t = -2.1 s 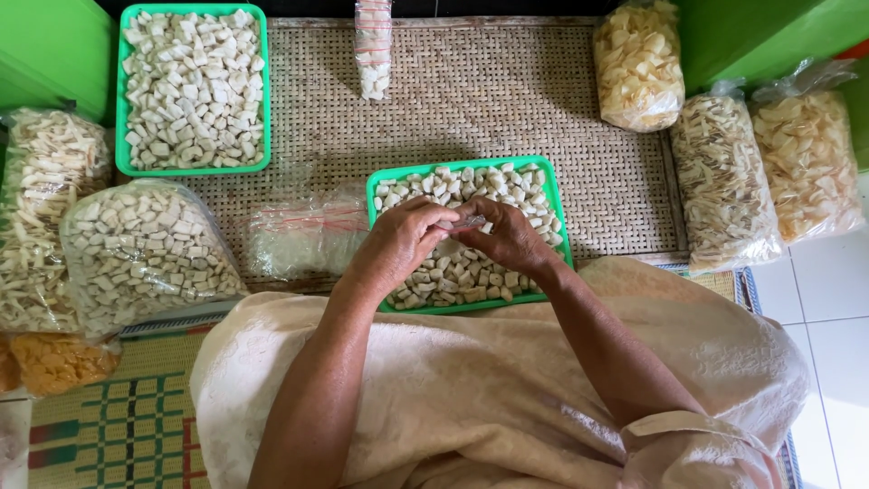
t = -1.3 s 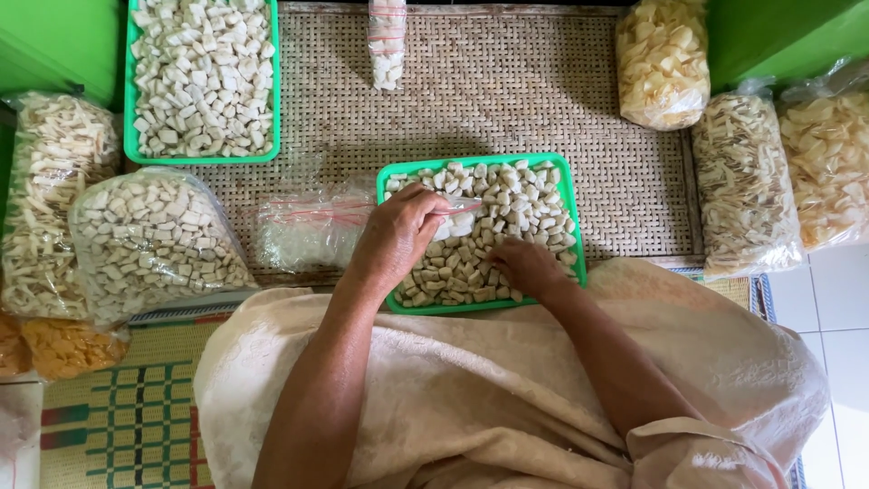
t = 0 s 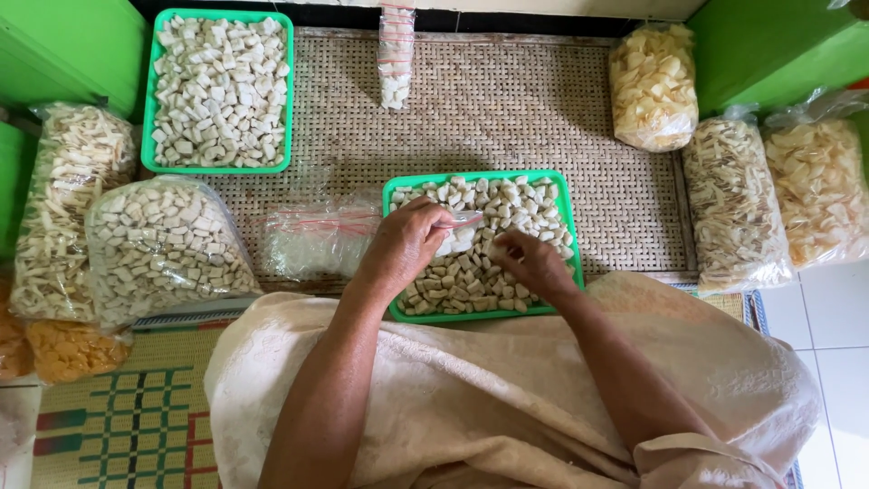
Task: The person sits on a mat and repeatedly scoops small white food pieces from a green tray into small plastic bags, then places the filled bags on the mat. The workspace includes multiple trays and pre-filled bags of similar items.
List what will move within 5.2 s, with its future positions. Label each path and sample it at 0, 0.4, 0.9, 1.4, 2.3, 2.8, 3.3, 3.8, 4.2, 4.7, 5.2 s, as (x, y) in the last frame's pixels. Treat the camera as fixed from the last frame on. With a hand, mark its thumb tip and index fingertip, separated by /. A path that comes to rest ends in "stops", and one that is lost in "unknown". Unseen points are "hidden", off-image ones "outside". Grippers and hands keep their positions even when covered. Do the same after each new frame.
small clear zip bag: (459, 234) (459, 244) (450, 256) (451, 256) (453, 257) (455, 258) (443, 241) (410, 131) (403, 99) (396, 106) (396, 106)
small white food piece: (500, 251) (479, 209) hidden hidden hidden hidden hidden hidden hidden hidden hidden
left hand: (447, 232)/(450, 225) (450, 236)/(452, 231) (454, 240)/(454, 234) (452, 240)/(452, 231) (452, 238)/(450, 230) (450, 241)/(449, 238) (441, 235)/(454, 224) (466, 272)/(488, 217) (519, 256)/(514, 267) (534, 277)/(531, 290) (536, 280)/(538, 298)
right hand: (491, 256)/(495, 243) (485, 215)/(481, 192) (464, 222)/(461, 221) (467, 222)/(471, 218) (470, 237)/(468, 225) (469, 238)/(468, 230) (468, 236)/(465, 230) (457, 142)/(459, 141) (442, 110)/(444, 110) (439, 110)/(437, 106) (382, 223)/(382, 226)

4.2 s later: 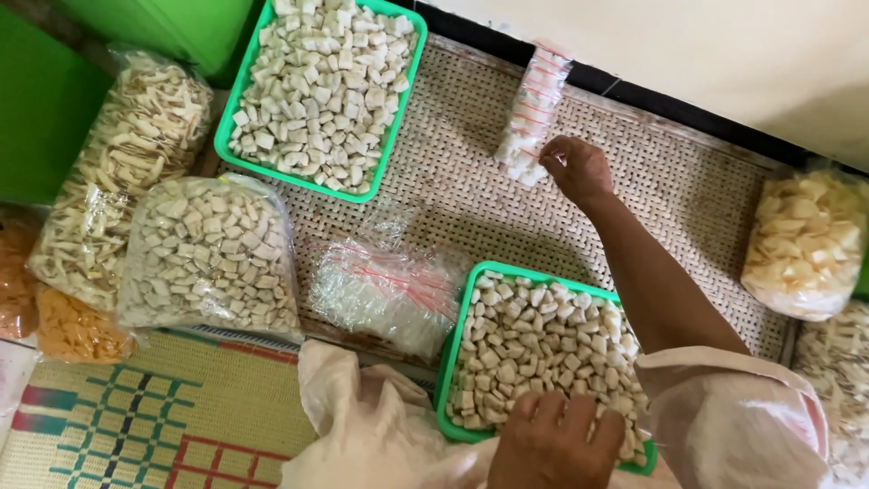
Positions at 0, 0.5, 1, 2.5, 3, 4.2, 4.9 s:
small clear zip bag: hidden hidden hidden (432, 288) (550, 345) (566, 382) (566, 395)
left hand: (606, 409)/(598, 424) (617, 443)/(609, 456) (617, 445)/(614, 471) (599, 412)/(625, 380) (567, 334)/(565, 314) (544, 365)/(570, 352) (547, 362)/(559, 341)
right hand: (543, 158)/(544, 158) (538, 153)/(537, 148) (444, 274)/(443, 275) (438, 281)/(440, 279) (577, 334)/(582, 320) (577, 364)/(590, 358) (586, 384)/(596, 384)

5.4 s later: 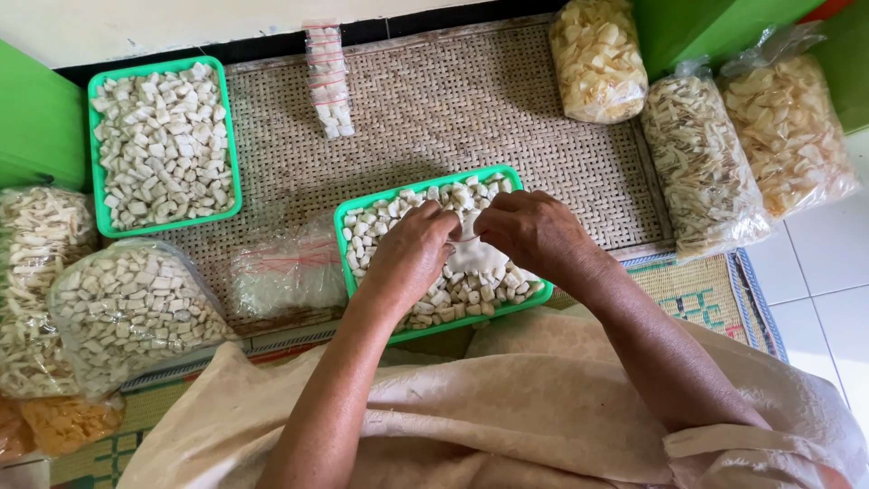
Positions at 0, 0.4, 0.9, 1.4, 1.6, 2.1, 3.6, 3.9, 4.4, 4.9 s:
small clear zip bag: (472, 254) (460, 255) (448, 240) (415, 216) (417, 218) (418, 226) (441, 233) stops
left hand: (446, 255)/(452, 241) (435, 255)/(453, 249) (414, 248)/(428, 252) (382, 234)/(392, 231) (384, 235)/(392, 232) (386, 246)/(398, 244) (406, 239)/(413, 237) (412, 235)/(415, 234) stops
right hand: (480, 236)/(483, 233) (477, 259)/(467, 251) (465, 249)/(432, 238) (453, 317)/(442, 307) (445, 306)/(446, 299) (468, 231)/(461, 218) (466, 224)/(455, 207) (451, 250)/(449, 234) (454, 251)/(444, 232) (448, 249)/(437, 233)

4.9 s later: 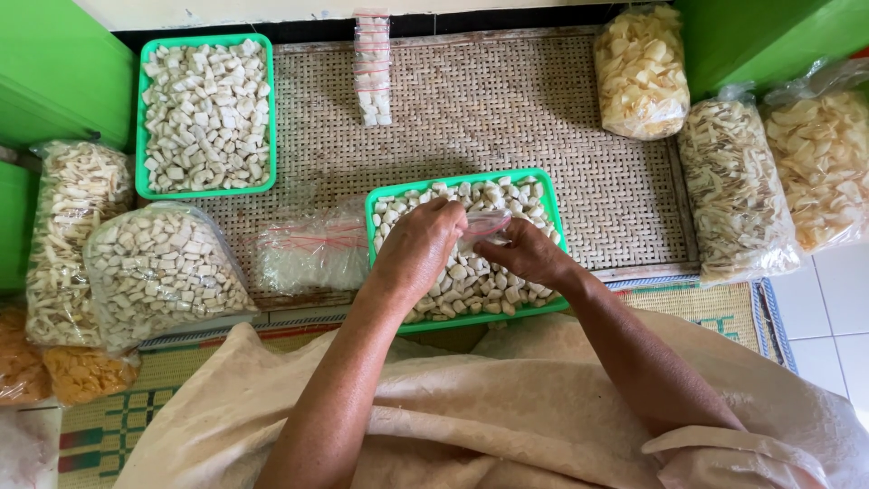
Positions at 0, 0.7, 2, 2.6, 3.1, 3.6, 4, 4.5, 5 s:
small clear zip bag: (479, 230) (481, 229) (453, 225) (449, 227) (453, 230) (453, 232) (453, 233) (460, 238) (460, 246)
left hand: (455, 231)/(454, 234) (452, 235)/(453, 239) (423, 236)/(426, 232) (418, 239)/(421, 234) (422, 240)/(424, 235) (423, 240)/(426, 238) (423, 240)/(426, 242) (432, 245)/(441, 245) (430, 244)/(444, 244)
right hand: (480, 252)/(470, 235) (482, 254)/(478, 231) (484, 270)/(467, 254) (528, 233)/(519, 217) (528, 247)/(512, 219) (526, 240)/(511, 217) (522, 242)/(509, 221) (486, 204)/(485, 186) (464, 233)/(456, 220)

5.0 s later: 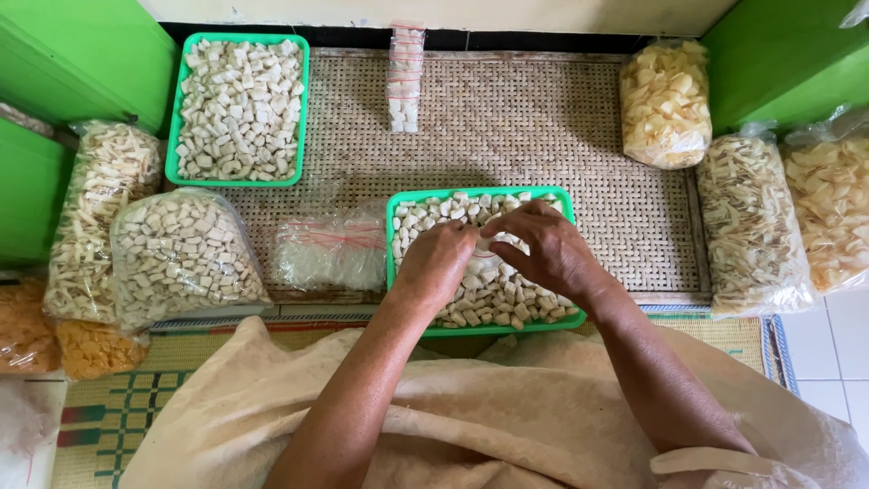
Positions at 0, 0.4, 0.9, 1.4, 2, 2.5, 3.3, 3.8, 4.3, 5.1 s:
small clear zip bag: (483, 258) (487, 257) (488, 242) (490, 243) (473, 235) (479, 238) (482, 245) (483, 250) (484, 247) (476, 236)
small white food piece: hidden hidden hidden hidden hidden hidden (507, 210) (484, 233) hidden hidden
left hand: (453, 253)/(467, 255) (455, 253)/(468, 255) (455, 243)/(465, 247) (451, 245)/(463, 246) (436, 240)/(447, 238) (447, 241)/(452, 240) (444, 247)/(456, 249) (449, 249)/(464, 249) (447, 245)/(461, 246) (444, 239)/(451, 238)
right hand: (491, 246)/(484, 232) (505, 240)/(484, 239) (496, 253)/(494, 247) (500, 263)/(497, 249) (545, 240)/(543, 237) (546, 273)/(539, 261) (515, 216)/(517, 200) (491, 238)/(486, 230) (506, 231)/(486, 214) (543, 262)/(531, 247)

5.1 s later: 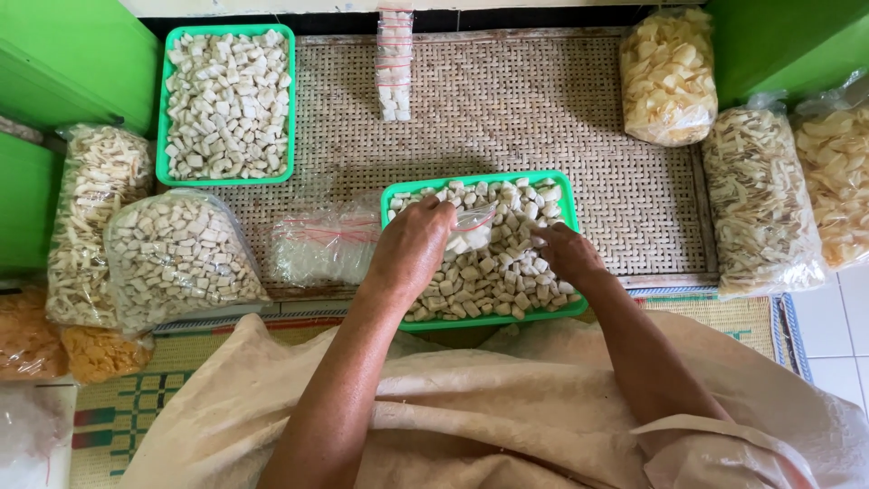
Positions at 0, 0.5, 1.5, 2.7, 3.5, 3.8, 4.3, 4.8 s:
small clear zip bag: (471, 230) (473, 232) (475, 229) (493, 229) (468, 225) (465, 225) (470, 229) (472, 231)
left hand: (439, 234)/(445, 233) (443, 236)/(448, 233) (444, 234)/(450, 231) (463, 236)/(462, 237) (439, 233)/(440, 230) (436, 233)/(438, 231) (440, 235)/(442, 233) (443, 235)/(448, 237)
right hand: (544, 250)/(531, 235) (532, 258)/(529, 243) (528, 204)/(526, 192) (491, 257)/(485, 233) (537, 234)/(526, 221) (535, 243)/(530, 232) (532, 250)/(530, 236) (504, 199)/(506, 181)

